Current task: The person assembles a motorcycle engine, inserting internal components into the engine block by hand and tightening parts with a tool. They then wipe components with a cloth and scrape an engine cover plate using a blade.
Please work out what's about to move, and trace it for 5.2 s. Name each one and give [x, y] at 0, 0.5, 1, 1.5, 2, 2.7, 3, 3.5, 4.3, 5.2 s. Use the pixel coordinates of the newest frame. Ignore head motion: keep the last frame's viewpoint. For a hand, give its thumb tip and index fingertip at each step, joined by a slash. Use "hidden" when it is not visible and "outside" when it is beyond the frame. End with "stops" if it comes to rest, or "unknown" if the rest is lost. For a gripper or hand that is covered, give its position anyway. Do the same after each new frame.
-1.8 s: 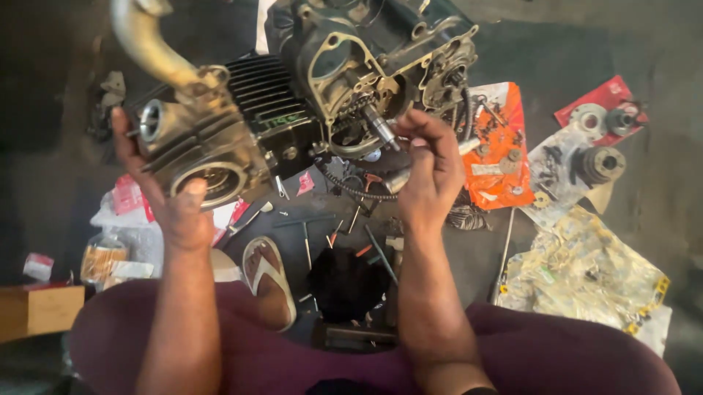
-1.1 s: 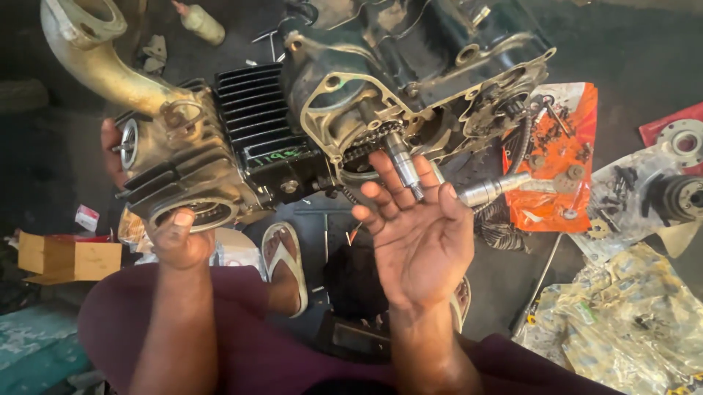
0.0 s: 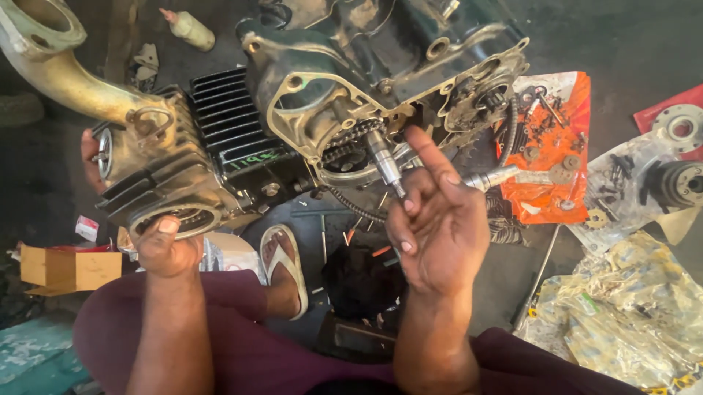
motorcycle engine: [288, 118] [291, 119] [296, 120] [295, 117] [299, 123] [305, 118] [300, 117] [308, 121] [318, 124] [296, 134]
left hand: [172, 219]/[90, 143] [178, 221]/[95, 144] [181, 225]/[96, 145] [182, 225]/[60, 176] [332, 171]/[307, 127] [319, 163]/[344, 122] [334, 160]/[342, 114] [324, 181]/[285, 134] [233, 202]/[155, 146] [218, 192]/[135, 157]
right hand: [457, 177]/[416, 134] [421, 168]/[408, 125] [409, 160]/[414, 121] [405, 159]/[417, 119] [402, 162]/[417, 122] [404, 160]/[416, 120] [425, 161]/[416, 125] [391, 171]/[401, 150] [411, 148]/[397, 135] [377, 154]/[385, 138]

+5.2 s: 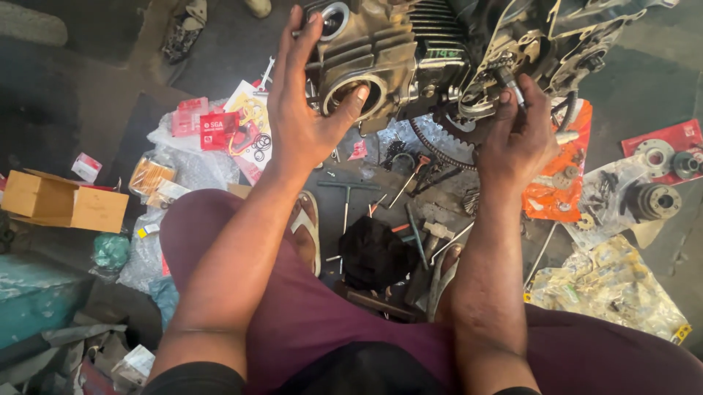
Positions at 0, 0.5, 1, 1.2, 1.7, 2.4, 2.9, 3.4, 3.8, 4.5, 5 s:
motorcycle engine: [467, 46] [474, 40] [469, 37] [469, 34] [460, 38] [457, 43] [453, 43] [452, 43] [448, 39] [448, 41] [450, 35]
right hand: [511, 91]/[528, 75] [518, 90]/[534, 76] [517, 89]/[532, 74] [516, 88]/[530, 74] [509, 87]/[525, 73] [507, 85]/[526, 74] [504, 88]/[521, 76] [524, 65]/[494, 83] [498, 53]/[484, 91] [491, 64]/[499, 77] [551, 82]/[514, 95]

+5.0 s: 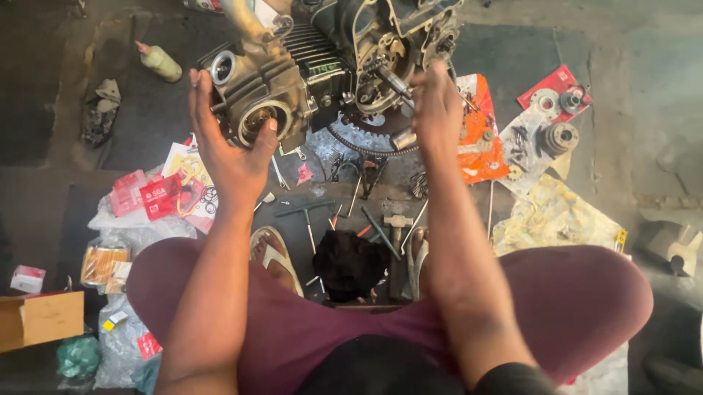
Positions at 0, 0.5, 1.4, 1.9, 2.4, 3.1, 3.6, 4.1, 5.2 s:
motorcycle engine: [335, 57] [354, 66] [357, 70] [358, 69] [354, 65] [348, 71] [336, 95] stops
black cloth: [350, 263] [350, 263] [350, 263] [350, 263] [350, 263] [350, 263] [335, 274] [337, 267] [353, 231]
left hand: [275, 123]/[203, 82] [289, 136]/[215, 89] [281, 140]/[208, 106] [281, 144]/[210, 101] [279, 134]/[207, 100] [278, 136]/[208, 103] [278, 146]/[209, 123] [254, 192]/[251, 182] [365, 235]/[362, 220]
right hand: [433, 71]/[411, 89] [431, 122]/[446, 109] [418, 118]/[424, 108] [418, 116]/[423, 106] [415, 115]/[421, 106] [409, 132]/[426, 115] [335, 293]/[328, 265] [341, 241]/[343, 242] [367, 233]/[360, 213]

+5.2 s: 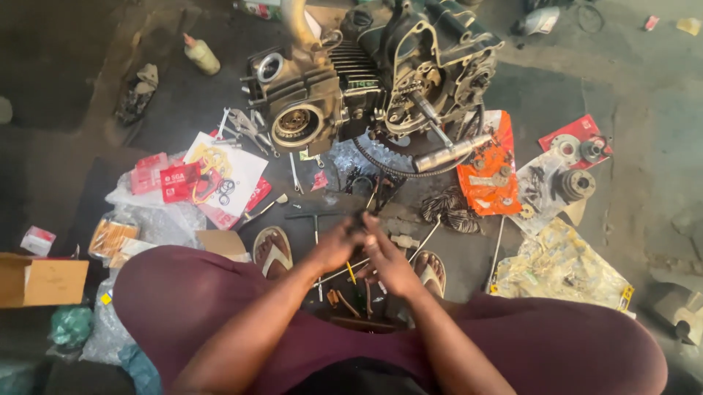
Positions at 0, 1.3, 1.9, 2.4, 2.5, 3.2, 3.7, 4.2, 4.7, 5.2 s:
motorcycle engine: [371, 77] [371, 77] [371, 77] [371, 77] [371, 77] [402, 65] [402, 57] stops
black cloth: [358, 233] [248, 205] [374, 256] [368, 249] [381, 289] stops
T-handle socket wrench with blue grip: [379, 254] [379, 254] [397, 267] [491, 256] [505, 245] [441, 182] [435, 179] [442, 181] stops
left hand: [367, 240]/[365, 226] [247, 195]/[232, 184] [367, 260]/[370, 239] [380, 252]/[371, 230] [385, 235]/[368, 207] [326, 111]/[296, 21] [325, 100]/[307, 31] [328, 94]/[309, 35] stops
right hand: [370, 237]/[365, 218] [359, 249]/[355, 241] [392, 280]/[395, 276] [574, 315]/[548, 291] [572, 319]/[555, 289] [500, 271]/[487, 236] [502, 277]/[474, 236] [487, 252]/[495, 232] [482, 245]/[498, 248] [487, 243]/[501, 253]

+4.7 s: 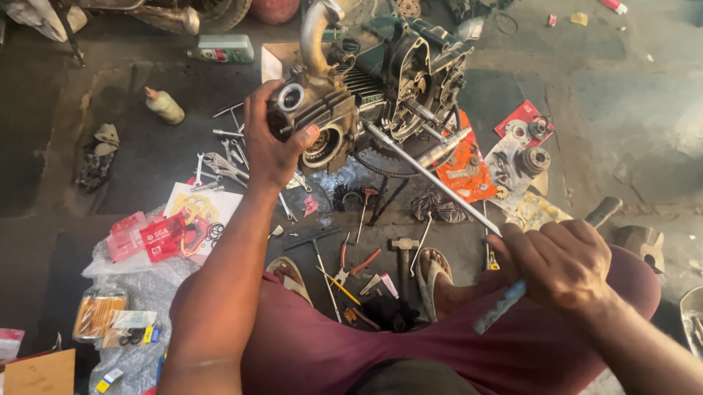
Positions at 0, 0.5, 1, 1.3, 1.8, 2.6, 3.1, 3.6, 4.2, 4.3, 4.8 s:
motorcycle engine: [370, 88] [369, 89] [367, 93] [367, 92] [367, 92] [368, 91] [368, 91] [363, 96] [394, 93] [404, 93] [415, 96]
T-handle socket wrench with blue grip: [442, 187] [440, 186] [439, 187] [440, 187] [440, 189] [440, 187] [440, 187] [429, 188] [375, 255] [369, 267] [381, 253]
left hand: [313, 130]/[280, 83] [311, 131]/[277, 84] [310, 132]/[278, 85] [310, 133]/[277, 86] [308, 134]/[274, 87] [306, 134]/[271, 86] [305, 134]/[271, 89] [304, 134]/[272, 91] [325, 147]/[260, 89] [342, 167]/[271, 89] [362, 184]/[295, 95]
right hand: [494, 235]/[509, 233] [497, 231]/[512, 237] [493, 229]/[508, 233] [503, 235]/[515, 238] [508, 234]/[519, 243] [515, 230]/[523, 243] [516, 231]/[524, 243] [479, 236]/[501, 235] [382, 253]/[381, 249] [369, 271]/[373, 261] [390, 151]/[390, 135]

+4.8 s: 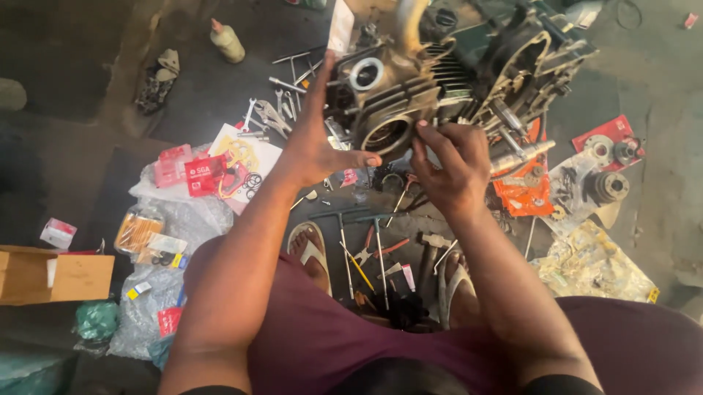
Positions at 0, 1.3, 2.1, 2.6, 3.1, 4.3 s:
motorcycle engine: [456, 88] [440, 79] [410, 101] [457, 106] stops
black cloth: [410, 314] [410, 314] [410, 314] [384, 288] [404, 266] hidden
left hand: [377, 169]/[327, 52] [367, 145]/[312, 50] [358, 144]/[298, 70] [243, 114]/[243, 128] [386, 220]/[387, 189] [507, 281]/[509, 249]
right hand: [420, 139]/[421, 123] [548, 25]/[528, 17] unknown

